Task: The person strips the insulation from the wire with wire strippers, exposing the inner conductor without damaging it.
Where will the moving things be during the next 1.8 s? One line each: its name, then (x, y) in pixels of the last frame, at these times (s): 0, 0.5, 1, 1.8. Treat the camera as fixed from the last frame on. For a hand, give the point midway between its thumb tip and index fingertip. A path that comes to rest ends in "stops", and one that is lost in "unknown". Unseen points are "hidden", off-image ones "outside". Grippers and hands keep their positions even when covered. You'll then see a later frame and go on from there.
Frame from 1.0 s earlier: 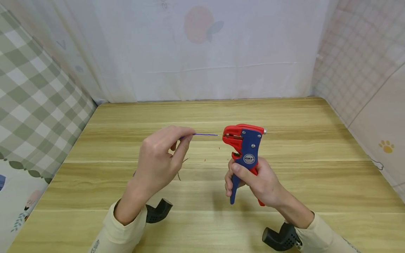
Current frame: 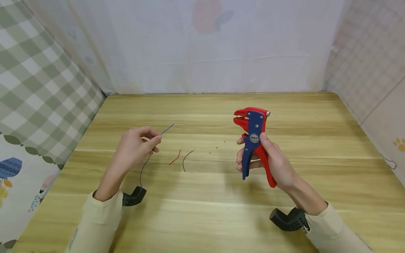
red and blue wire stripper: hidden (254, 142) (258, 147) (273, 148)

